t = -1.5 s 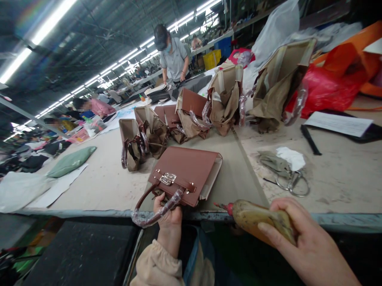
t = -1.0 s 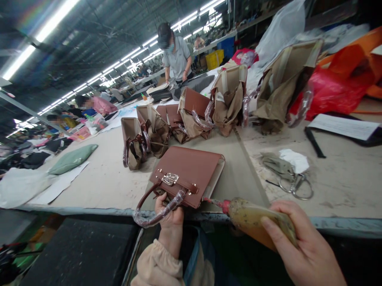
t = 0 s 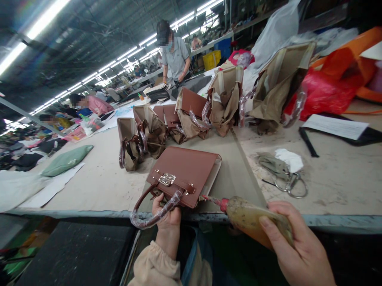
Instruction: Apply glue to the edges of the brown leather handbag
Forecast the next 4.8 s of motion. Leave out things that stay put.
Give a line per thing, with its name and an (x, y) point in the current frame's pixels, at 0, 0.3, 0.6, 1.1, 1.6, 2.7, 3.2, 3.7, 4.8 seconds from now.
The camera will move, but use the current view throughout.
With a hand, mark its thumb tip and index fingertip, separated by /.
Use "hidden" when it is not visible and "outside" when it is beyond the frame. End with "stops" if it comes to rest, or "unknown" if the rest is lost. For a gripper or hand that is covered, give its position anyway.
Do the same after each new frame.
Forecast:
red-tipped glue squeeze bottle: (255, 221) (251, 218) (251, 218) (248, 211) (249, 203) (245, 215) (249, 199) (252, 186) (252, 198)
right hand: (262, 217)/(264, 215) (259, 214)/(262, 214) (258, 214)/(261, 217) (256, 215)/(257, 212) (257, 204)/(259, 203) (253, 207)/(255, 210) (256, 197)/(258, 197) (258, 186)/(259, 184) (260, 198)/(261, 195)

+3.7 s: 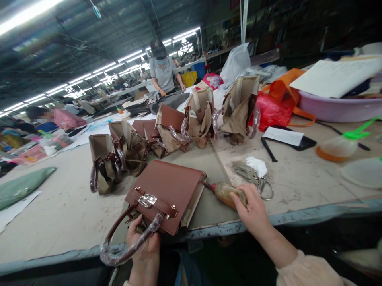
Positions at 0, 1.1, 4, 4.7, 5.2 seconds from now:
brown leather handbag: (165, 196) (165, 197) (158, 202) (141, 225) (140, 246)
red-tipped glue squeeze bottle: (229, 195) (231, 208) outside hidden hidden
left hand: (143, 213)/(142, 207) (143, 212)/(141, 207) (129, 183)/(118, 164) outside/(154, 232) unknown
right hand: (234, 195)/(235, 193) (237, 206)/(238, 204) outside/(203, 239) unknown

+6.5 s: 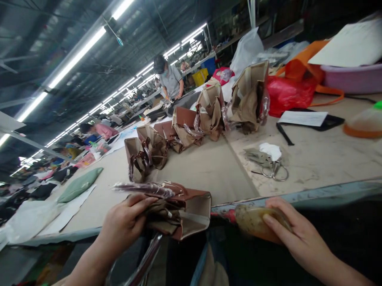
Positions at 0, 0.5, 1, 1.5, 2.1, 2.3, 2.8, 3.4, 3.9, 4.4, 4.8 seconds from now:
brown leather handbag: (175, 211) (168, 230) (171, 226) (174, 223) (175, 212) (176, 203) (182, 191) (185, 187) stops
red-tipped glue squeeze bottle: (258, 222) (241, 228) (237, 225) (238, 225) (239, 219) (238, 216) (238, 201) (237, 205) (237, 196) (236, 197) (238, 192)
left hand: (142, 211)/(156, 200) (138, 238)/(153, 226) (143, 229)/(160, 213) (145, 225)/(162, 213) (152, 207)/(167, 200) (155, 194)/(168, 189) (164, 179)/(174, 175) (169, 175)/(176, 173) (170, 173)/(176, 172) (172, 173)/(178, 170) (174, 168)/(178, 166)
right hand: (266, 215)/(265, 211) (245, 220)/(247, 222) (244, 226)/(244, 229) (246, 230)/(244, 231) (247, 223)/(244, 222) (245, 218)/(241, 217) (245, 202)/(243, 201) (242, 203)/(240, 202) (243, 200)/(241, 198) (247, 204)/(240, 203) (242, 190)/(242, 189)

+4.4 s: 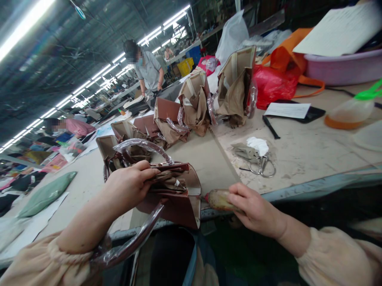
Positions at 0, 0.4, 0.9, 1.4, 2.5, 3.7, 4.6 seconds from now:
brown leather handbag: (168, 193) (168, 191) (169, 192) (170, 194) (171, 199) (170, 201) (170, 202)
red-tipped glue squeeze bottle: (224, 201) (226, 195) (226, 193) (227, 198) (231, 193) (231, 190) (230, 180)
left hand: (149, 180)/(158, 175) (153, 174)/(159, 170) (159, 170)/(164, 166) (158, 170)/(164, 166) (162, 172)/(169, 168) (164, 170)/(172, 166) (165, 171)/(173, 166)
right hand: (236, 207)/(228, 208) (231, 193)/(230, 192) (231, 193)/(230, 193) (233, 195)/(233, 195) (241, 198)/(234, 196) (244, 195)/(235, 194) (244, 186)/(235, 184)

